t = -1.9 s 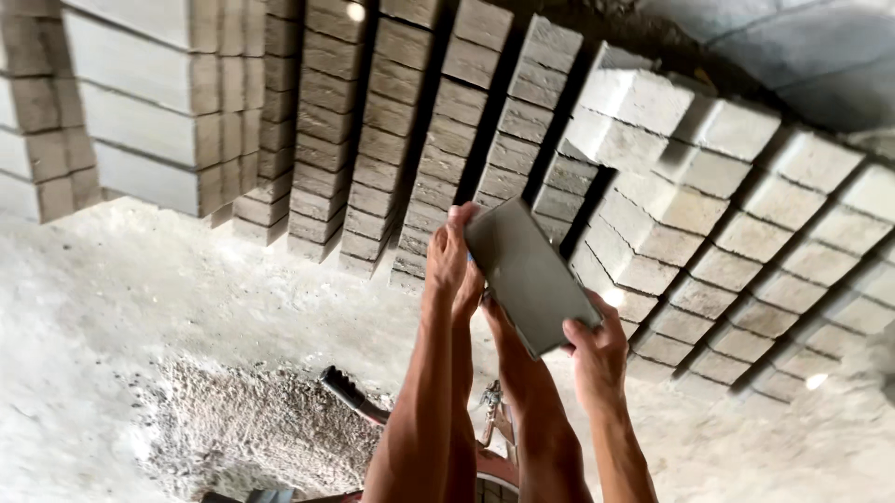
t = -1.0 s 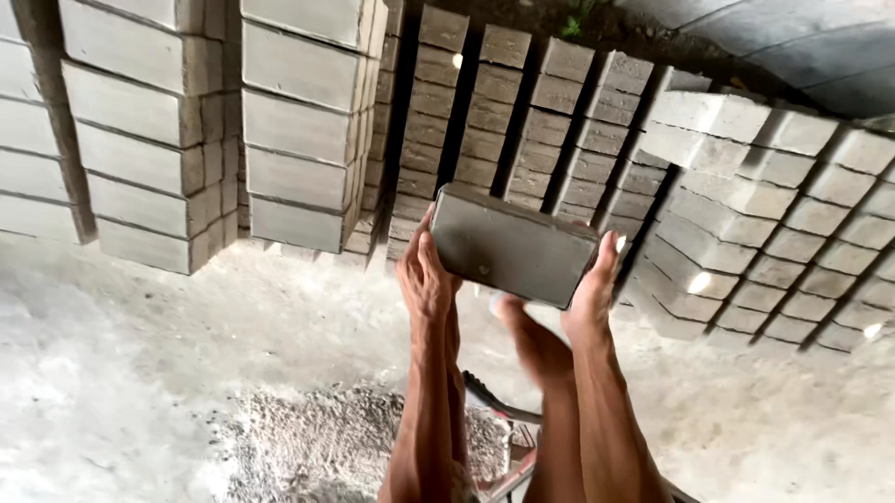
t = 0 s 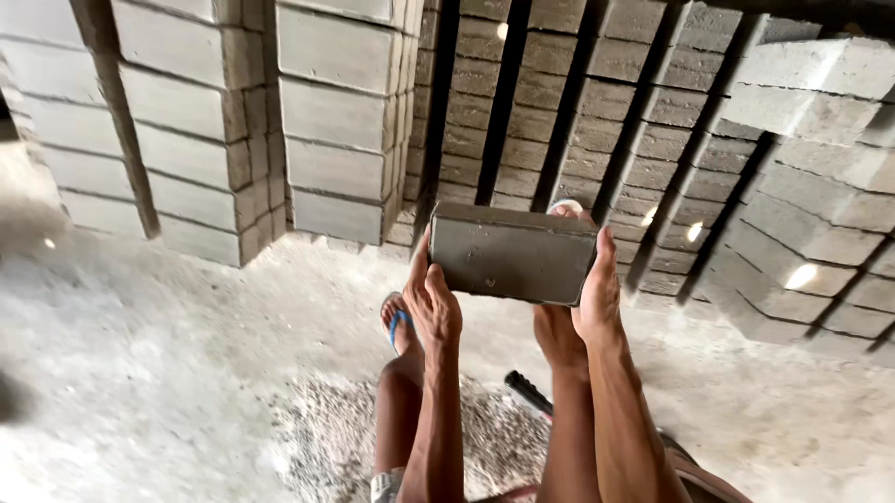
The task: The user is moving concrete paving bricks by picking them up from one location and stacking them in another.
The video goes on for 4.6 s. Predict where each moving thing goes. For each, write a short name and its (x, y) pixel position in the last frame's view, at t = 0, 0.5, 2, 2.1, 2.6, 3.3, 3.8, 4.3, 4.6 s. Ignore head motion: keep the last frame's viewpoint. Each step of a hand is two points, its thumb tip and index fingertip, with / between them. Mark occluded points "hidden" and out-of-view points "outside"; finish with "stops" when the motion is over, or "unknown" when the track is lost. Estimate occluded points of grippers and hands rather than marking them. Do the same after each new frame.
dark gray concrete paving brick: (512, 256) (361, 317) (368, 239) stops
left hand: (433, 267)/(430, 226) (298, 319)/(302, 282) (323, 246)/(319, 222) (325, 244)/(320, 220) (339, 313)/(353, 290) (658, 285)/(655, 259) (814, 185)/(776, 175) (812, 116)/(758, 104) (800, 115)/(760, 101)
right hand: (607, 226)/(580, 210) (378, 328)/(420, 302) (417, 233)/(424, 228) (418, 231)/(430, 225) (424, 321)/(432, 296) (741, 369)/(733, 336) outside/(868, 210) (858, 135)/(847, 132) (835, 119)/(826, 121)

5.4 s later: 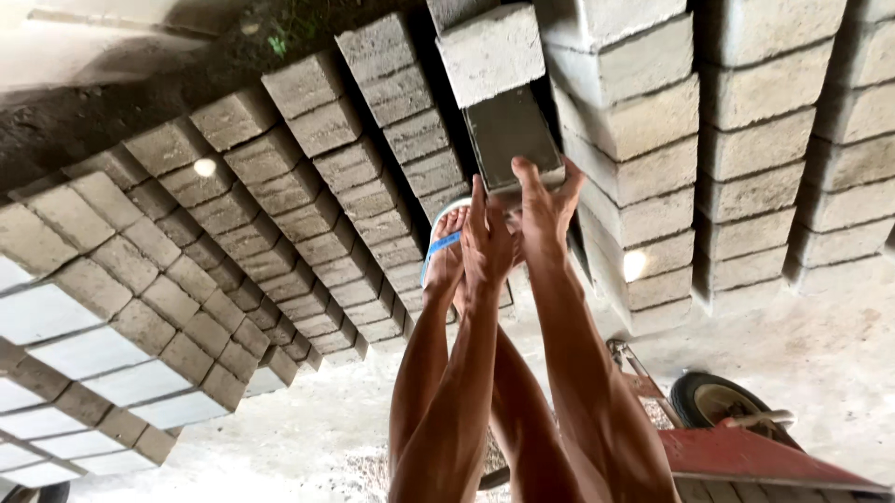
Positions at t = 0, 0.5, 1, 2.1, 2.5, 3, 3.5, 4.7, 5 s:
dark gray concrete paving brick: (513, 137) (485, 338) (272, 502) outside (255, 460) (261, 397) stops
left hand: (494, 203)/(475, 178) (363, 277)/(382, 254) (130, 498)/(187, 417) outside outside/(200, 467) (191, 436)/(199, 411) (194, 429)/(200, 403) outside/(356, 484) (281, 419)/(332, 360)
right hand: (516, 156)/(562, 162) (502, 413)/(548, 325) outside/(316, 450) outside/(311, 464) (278, 448)/(279, 412) (294, 377)/(313, 354) (293, 368)/(309, 344) outside (381, 428)/(383, 372)

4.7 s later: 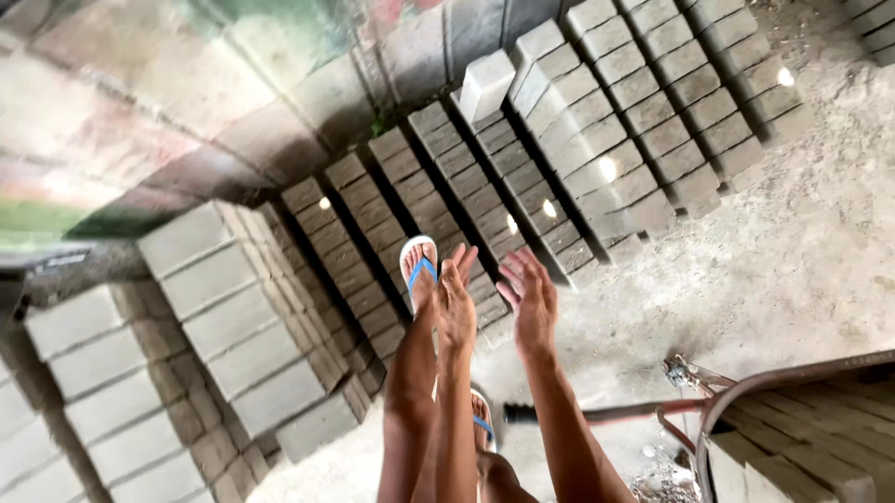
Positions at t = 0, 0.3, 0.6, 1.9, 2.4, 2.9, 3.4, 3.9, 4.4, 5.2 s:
gray concrete paving brick: (487, 84) (487, 84) (487, 84) (493, 72) (500, 106) (498, 110) (461, 156) (440, 266) (395, 425) (329, 426)
left hand: (447, 279)/(464, 261) (419, 176)/(439, 171) (426, 80)/(444, 95) (481, 66)/(474, 94) (499, 107)/(491, 125) (443, 74)/(436, 103) (409, 99)/(414, 130) (373, 232)/(381, 236) (325, 441)/(327, 420) (266, 458)/(270, 441)
right hand: (532, 264)/(524, 250) (477, 172)/(470, 174) (482, 83)/(477, 103) (497, 72)/(525, 90) (514, 108)/(533, 118) (511, 94)/(536, 119) (511, 126)/(506, 155) (501, 235)/(481, 242) (430, 389)/(449, 370) (374, 377)/(381, 373)

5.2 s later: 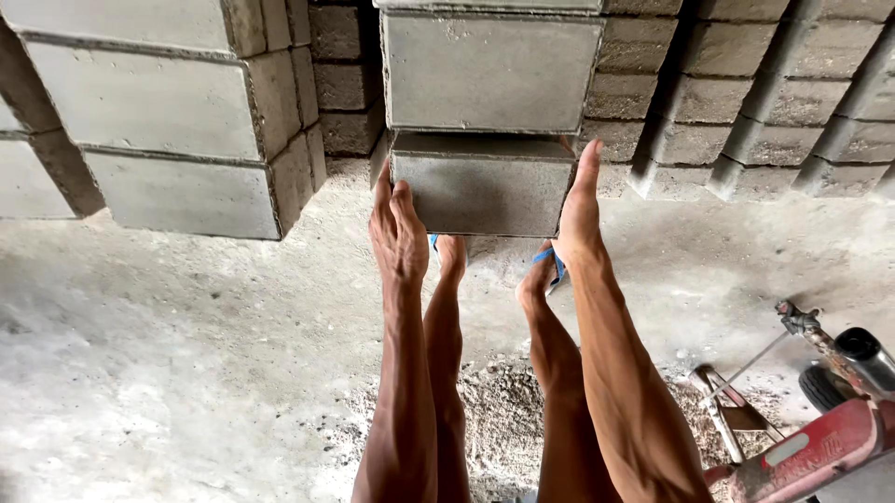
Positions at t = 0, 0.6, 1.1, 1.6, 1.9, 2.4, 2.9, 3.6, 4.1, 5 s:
gray concrete paving brick: (480, 186) (475, 159) stops
left hand: (398, 191)/(390, 158) (378, 225)/(366, 187) outside outside outside outside outside outside outside outside
right hand: (603, 155)/(576, 148) (652, 178)/(618, 151) outside outside outside outside outside outside outside outside

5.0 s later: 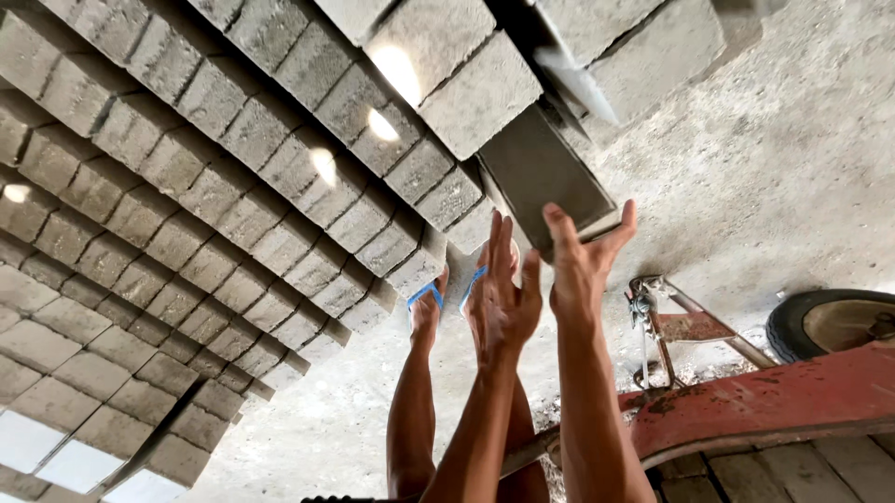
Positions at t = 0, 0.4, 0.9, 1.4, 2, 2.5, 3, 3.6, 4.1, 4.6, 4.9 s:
dark gray concrete paving brick: (545, 175) (542, 259) (452, 346) outside outside outside outside outside outside outside outside
left hand: (542, 251)/(506, 214) (431, 236)/(432, 213) (245, 475)/(287, 381) outside outside outside outside outside outside outside outside
right hand: (553, 198)/(633, 195) (566, 325)/(647, 257) (469, 441)/(479, 333) outside outside outside outside outside outside outside outside

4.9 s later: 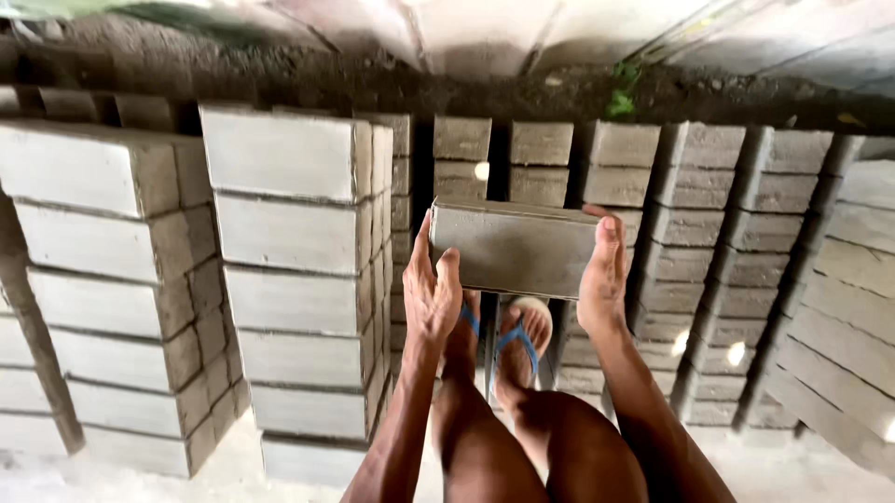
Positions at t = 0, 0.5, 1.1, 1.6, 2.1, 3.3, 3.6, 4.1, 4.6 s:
dark gray concrete paving brick: (512, 250) (500, 182) (490, 177) stops
light gray concrete paving brick: hidden hidden hidden hidden outside outside outside outside (861, 225)
left hand: (451, 262)/(431, 218) (455, 183)/(436, 155) (455, 178)/(440, 137) (532, 152)/(554, 145) (794, 258)/(772, 221) outside outside outside (726, 179)/(700, 181)
right hand: (612, 221)/(607, 205) (574, 152)/(556, 150) (559, 158)/(568, 130) (614, 162)/(601, 148) (848, 311)/(810, 273) outside outside outside (827, 271)/outside

